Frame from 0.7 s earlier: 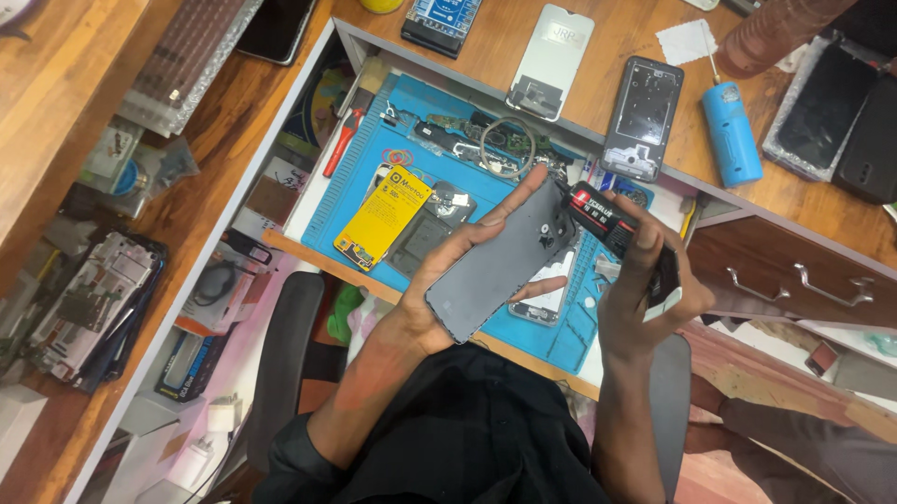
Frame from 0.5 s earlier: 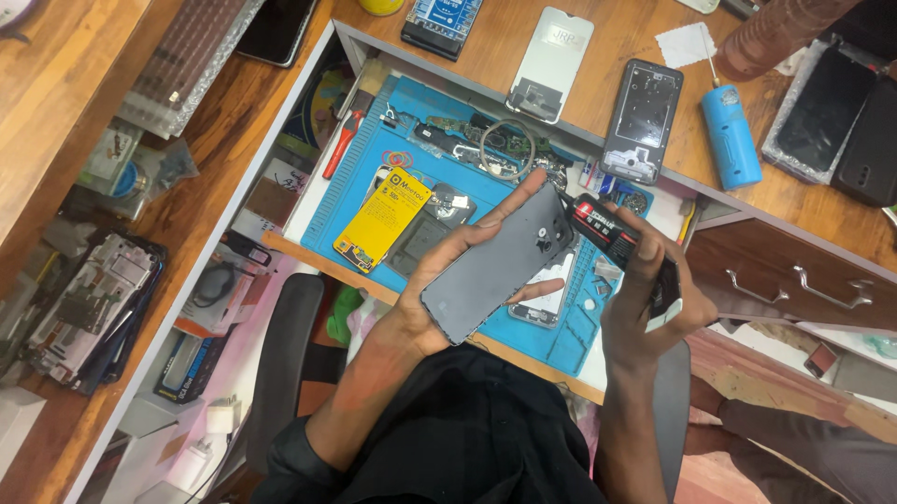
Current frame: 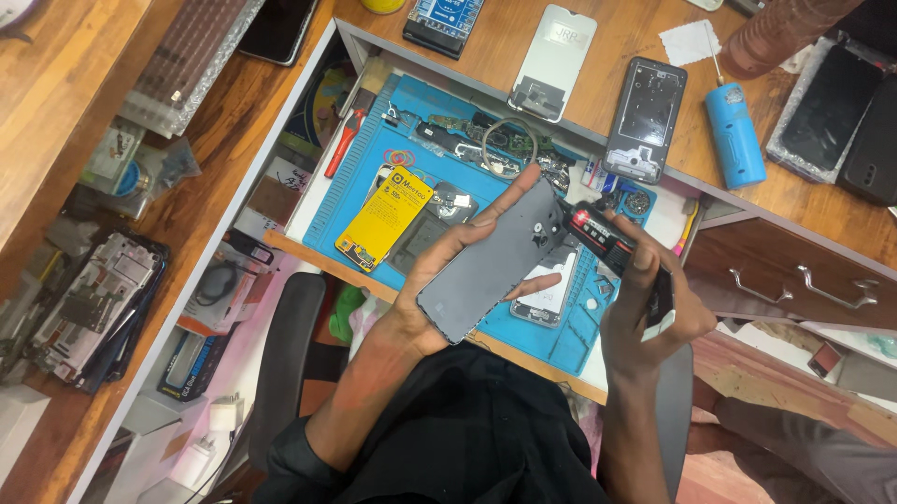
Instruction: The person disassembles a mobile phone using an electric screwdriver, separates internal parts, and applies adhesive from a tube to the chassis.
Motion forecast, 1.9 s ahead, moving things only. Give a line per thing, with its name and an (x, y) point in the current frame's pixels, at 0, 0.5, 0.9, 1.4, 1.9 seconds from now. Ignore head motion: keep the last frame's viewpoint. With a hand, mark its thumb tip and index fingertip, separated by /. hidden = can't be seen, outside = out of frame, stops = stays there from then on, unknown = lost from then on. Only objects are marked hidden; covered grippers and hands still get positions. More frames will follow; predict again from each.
black and red adhesive tube: (617, 252) (614, 260) (568, 274) (551, 273) (528, 308)
left hand: (483, 217)/(533, 172) (481, 222)/(530, 175) (474, 210)/(527, 171) (464, 201)/(521, 167) (460, 199)/(506, 162)
right hand: (648, 240)/(629, 221) (646, 247)/(627, 229) (591, 272)/(582, 238) (562, 277)/(554, 248) (579, 294)/(536, 278)

